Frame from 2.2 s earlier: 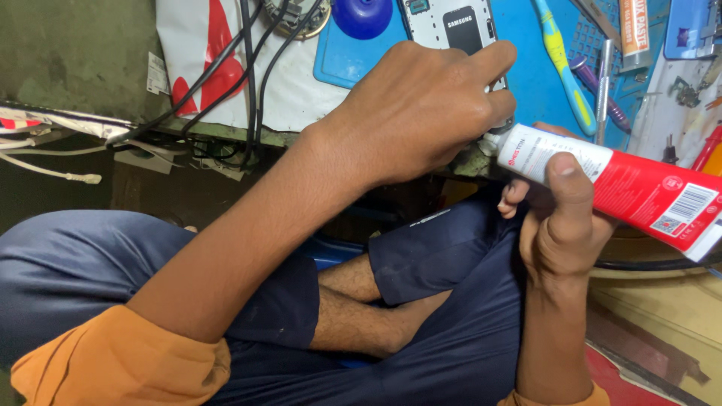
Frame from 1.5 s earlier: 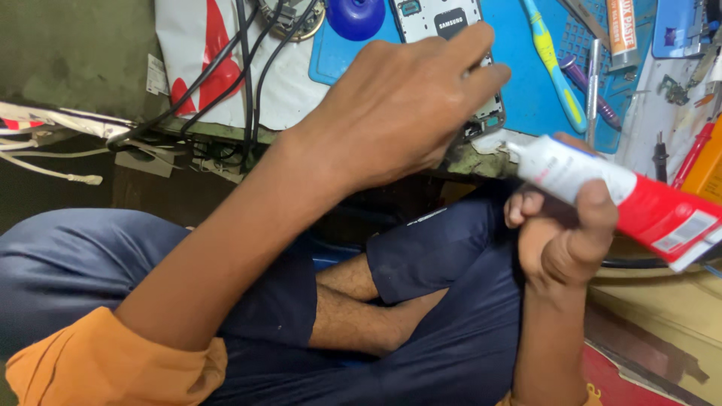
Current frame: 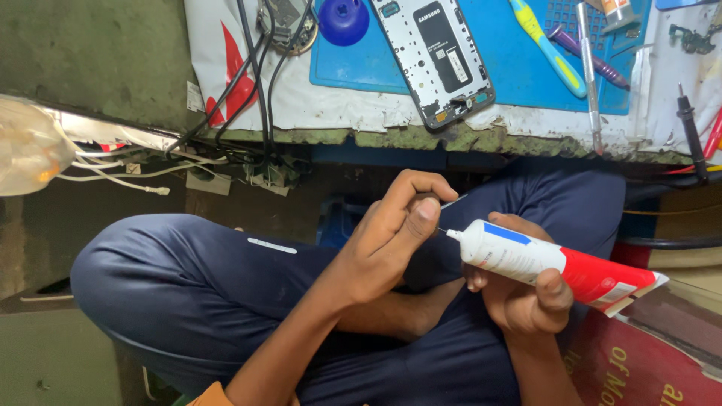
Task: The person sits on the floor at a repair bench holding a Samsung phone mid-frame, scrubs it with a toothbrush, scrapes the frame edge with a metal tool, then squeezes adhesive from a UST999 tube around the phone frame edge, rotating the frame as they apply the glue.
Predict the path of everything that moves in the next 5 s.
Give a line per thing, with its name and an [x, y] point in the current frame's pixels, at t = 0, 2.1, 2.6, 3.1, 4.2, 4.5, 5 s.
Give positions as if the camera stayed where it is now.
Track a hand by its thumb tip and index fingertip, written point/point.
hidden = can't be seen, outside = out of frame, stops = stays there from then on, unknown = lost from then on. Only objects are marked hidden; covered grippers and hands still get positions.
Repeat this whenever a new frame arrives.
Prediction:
Samsung phone mid-frame: [431, 47] [431, 47] [431, 47] [431, 47] [439, 60] [435, 68] [425, 36]
red and white adhesive tube: [555, 265] hidden hidden hidden [532, 39] stops
thin metal scraping tool: [449, 204] hidden hidden hidden [490, 87] [494, 103] [484, 102]

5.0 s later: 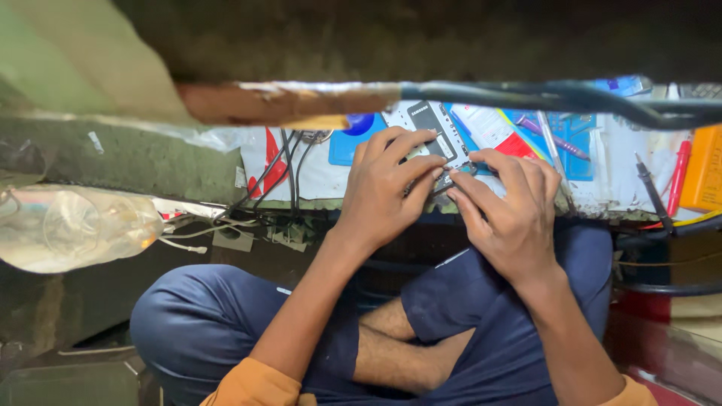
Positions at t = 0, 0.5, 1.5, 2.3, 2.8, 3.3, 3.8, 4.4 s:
Samsung phone mid-frame: [429, 130] [421, 128] [431, 132] [441, 142] stops
thin metal scraping tool: [479, 180] [468, 181] hidden hidden [452, 186] hidden hidden hidden
left hand: [436, 175]/[439, 164] [435, 178]/[439, 164] [435, 178]/[439, 166] [435, 178]/[439, 166] [435, 176]/[438, 164] [435, 181]/[439, 169] [436, 188]/[440, 175] [436, 206]/[443, 178]
right hand: [454, 196]/[456, 175] [451, 200]/[452, 179] [449, 201]/[456, 182] [453, 200]/[453, 182] [458, 195]/[470, 180] [453, 203]/[454, 182] [477, 195]/[483, 173] [457, 202]/[456, 181]

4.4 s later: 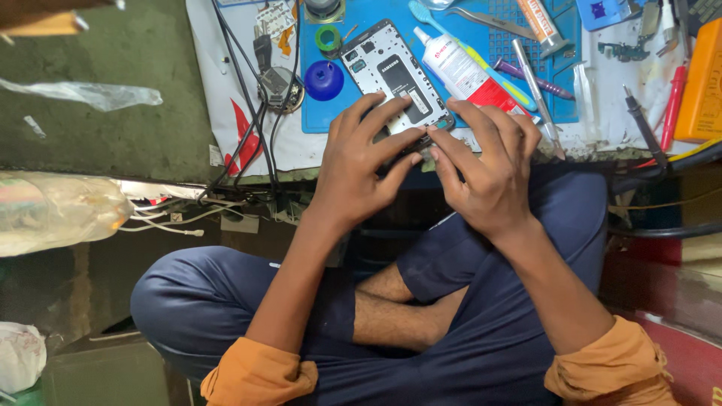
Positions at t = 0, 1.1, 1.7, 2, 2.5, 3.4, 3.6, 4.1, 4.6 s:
thin metal scraping tool: hidden [447, 140] [418, 134] [443, 147] [431, 134] [430, 133] [434, 138] [433, 137] hidden
left hand: [414, 159]/[418, 128] [402, 162]/[401, 131] [402, 160]/[398, 135] [402, 161]/[397, 134] [403, 159]/[398, 132] [404, 159]/[398, 131] [404, 158]/[399, 130] [405, 157]/[399, 131] [422, 165]/[427, 124]
right hand: [436, 153]/[433, 131] [430, 153]/[430, 133] [440, 158]/[432, 140] [435, 149]/[428, 130] [441, 149]/[426, 129] [438, 143]/[441, 124] [436, 152]/[434, 127] [431, 148]/[429, 126] [484, 124]/[499, 96]

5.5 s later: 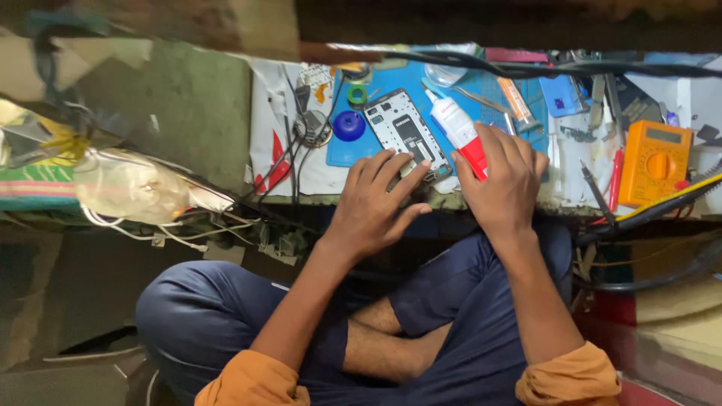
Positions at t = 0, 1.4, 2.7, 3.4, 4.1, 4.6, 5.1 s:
Samsung phone mid-frame: [406, 133] [409, 143] [409, 143] [409, 143] [409, 143] [424, 128] [450, 163]
red and white adhesive tube: [460, 133] [403, 257] [553, 289] [509, 290] [516, 288] [529, 289] [577, 328]
left hand: [425, 206]/[425, 162] [365, 228]/[382, 219] [476, 96]/[468, 95] [448, 250]/[435, 256] [445, 244]/[441, 244] [451, 150]/[381, 101] [456, 182]/[450, 150]
right hand: [457, 158]/[479, 127] [423, 284]/[421, 244] [533, 281]/[539, 248] [480, 290]/[482, 259] [502, 293]/[497, 258] [510, 288]/[505, 251] [552, 320]/[543, 274]

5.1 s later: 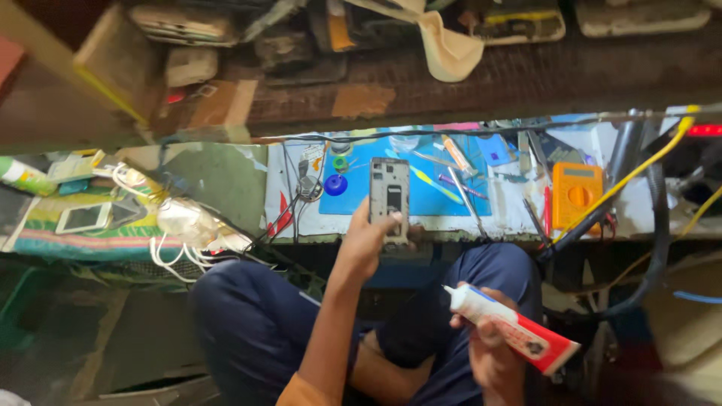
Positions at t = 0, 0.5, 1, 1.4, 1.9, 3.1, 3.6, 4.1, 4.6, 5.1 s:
Samsung phone mid-frame: [389, 200] [457, 288] [352, 214] [349, 212] [341, 211] [342, 210] stops
red and white adhesive tube: [513, 328] outside [443, 258] [433, 254] [421, 257] stops
left hand: [402, 215]/[400, 193] [437, 324]/[442, 289] [355, 252]/[341, 229] [351, 249]/[343, 232] stops
right hand: [489, 321]/[487, 287] [522, 404]/[523, 377] [425, 260]/[436, 250] [416, 258]/[422, 248] [407, 261]/[417, 250] [403, 259]/[413, 248] [401, 259]/[411, 248] [400, 259]/[410, 247] stops

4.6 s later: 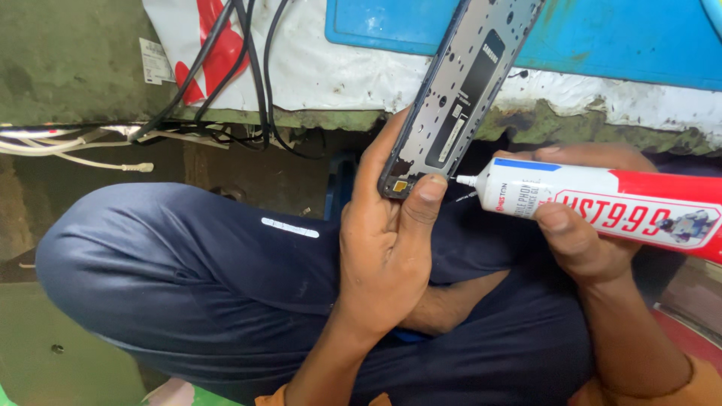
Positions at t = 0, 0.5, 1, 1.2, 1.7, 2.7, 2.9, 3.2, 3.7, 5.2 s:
Samsung phone mid-frame: [463, 85] [463, 84] [466, 76] [465, 73] [467, 73] [466, 72] [465, 70] stops
red and white adhesive tube: [604, 203] [605, 203] [651, 188] [633, 196] [619, 199] [620, 200] [622, 200] [628, 199] [626, 204] [635, 200]
left hand: [436, 182]/[412, 123] [436, 182]/[411, 123] [437, 181]/[413, 121] [439, 178]/[413, 115] stops
right hand: [547, 205]/[555, 155] [549, 203]/[556, 153] [609, 175]/[610, 135] [576, 198]/[590, 145] [551, 198]/[571, 141] [547, 196]/[564, 138] stops

